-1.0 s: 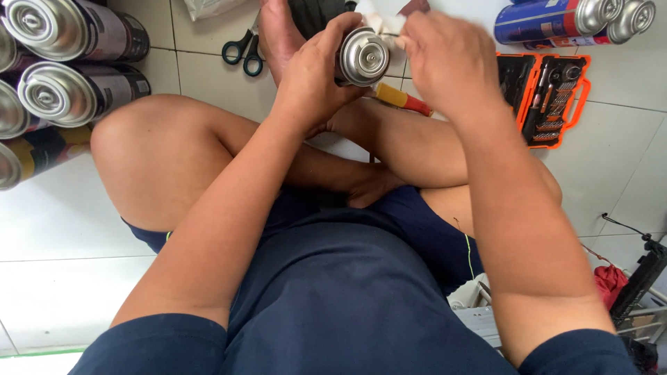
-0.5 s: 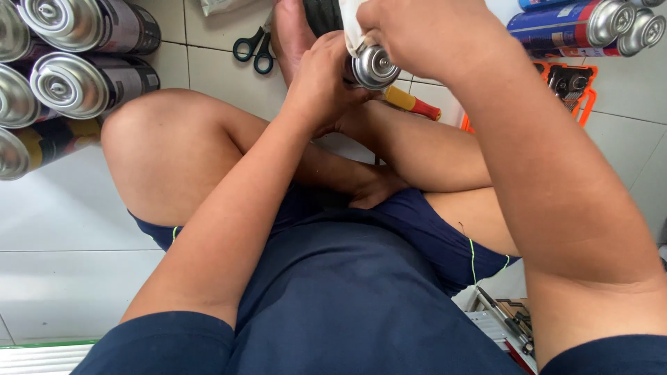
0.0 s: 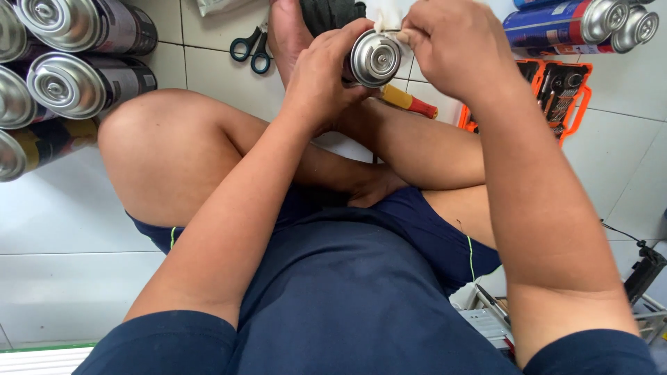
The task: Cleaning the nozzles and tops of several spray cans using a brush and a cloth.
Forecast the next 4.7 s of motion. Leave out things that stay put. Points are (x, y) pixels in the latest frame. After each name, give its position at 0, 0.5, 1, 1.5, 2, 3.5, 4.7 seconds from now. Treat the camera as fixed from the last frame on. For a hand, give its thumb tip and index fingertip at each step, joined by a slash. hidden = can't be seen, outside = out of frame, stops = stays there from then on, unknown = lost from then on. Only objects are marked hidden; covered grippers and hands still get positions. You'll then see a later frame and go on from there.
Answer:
white cloth on a thin brush: (388, 23) (394, 83) (356, 98) (348, 90) (349, 85) (376, 100) hidden
left hand: (373, 94)/(371, 25) (371, 90)/(373, 27) (365, 73)/(372, 28) (365, 64)/(372, 28) (364, 64)/(371, 24) (362, 89)/(370, 24) (374, 91)/(364, 33)
right hand: (405, 33)/(419, 36) (407, 93)/(419, 99) (372, 93)/(383, 104) (361, 81)/(372, 88) (364, 99)/(366, 80) (400, 108)/(401, 101) unknown

